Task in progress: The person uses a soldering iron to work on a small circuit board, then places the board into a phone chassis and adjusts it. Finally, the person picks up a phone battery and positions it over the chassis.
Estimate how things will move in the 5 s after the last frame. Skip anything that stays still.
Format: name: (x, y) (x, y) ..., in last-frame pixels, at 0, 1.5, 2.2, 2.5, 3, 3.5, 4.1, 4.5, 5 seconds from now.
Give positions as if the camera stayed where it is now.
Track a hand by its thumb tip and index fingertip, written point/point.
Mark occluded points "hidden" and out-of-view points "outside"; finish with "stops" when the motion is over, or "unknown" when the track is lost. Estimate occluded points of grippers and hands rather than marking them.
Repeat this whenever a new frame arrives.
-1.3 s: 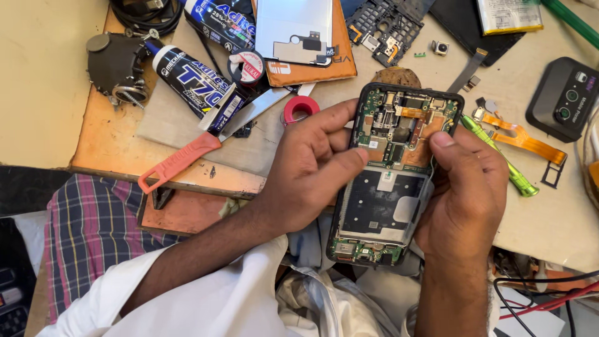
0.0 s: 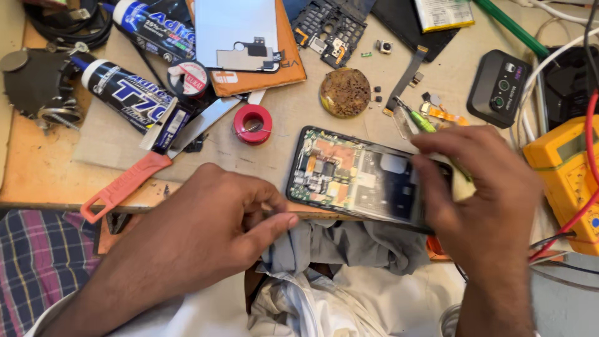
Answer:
orange flex cable: (446, 116) (446, 116) (446, 116) (446, 116) (483, 115) stops
green screwdriver: (426, 125) (426, 125) (426, 125) (426, 125) (426, 125) (449, 116) (449, 132) stops
left hand: (289, 224)/(269, 226) (331, 228)/(330, 92) (325, 224)/(331, 125) (318, 222)/(325, 125) (321, 220)/(331, 119) (316, 224)/(330, 125) (325, 212)/(321, 115) (281, 151)/(283, 134) (275, 153)/(280, 139)
right hand: (421, 162)/(426, 138) (387, 171)/(382, 148) (413, 199)/(418, 169) (464, 139)/(474, 114) (460, 124)/(464, 100) (446, 117)/(448, 100) (396, 199)/(392, 179) (456, 168)/(466, 147) (453, 162)/(463, 139)

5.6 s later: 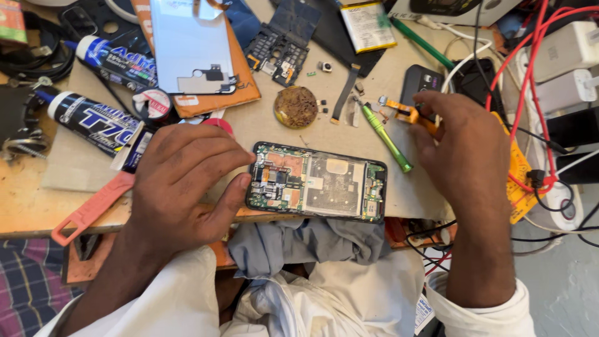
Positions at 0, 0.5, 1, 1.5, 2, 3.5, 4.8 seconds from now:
white and yellow phone battery: (367, 26) (367, 26) (367, 26) (367, 26) (374, 22) (334, 180) (338, 181)
left hand: (243, 174)/(244, 158) (257, 197)/(258, 171) (259, 196)/(258, 174) (258, 195)/(258, 173) (262, 197)/(260, 173) (308, 230)/(296, 210) (297, 221)/(300, 215)
right hand: (413, 134)/(419, 99) (412, 119)/(419, 100) (431, 112)/(432, 105) (372, 40)/(386, 17) (368, 48)/outside (350, 217)/(351, 184) (360, 220)/(361, 201)

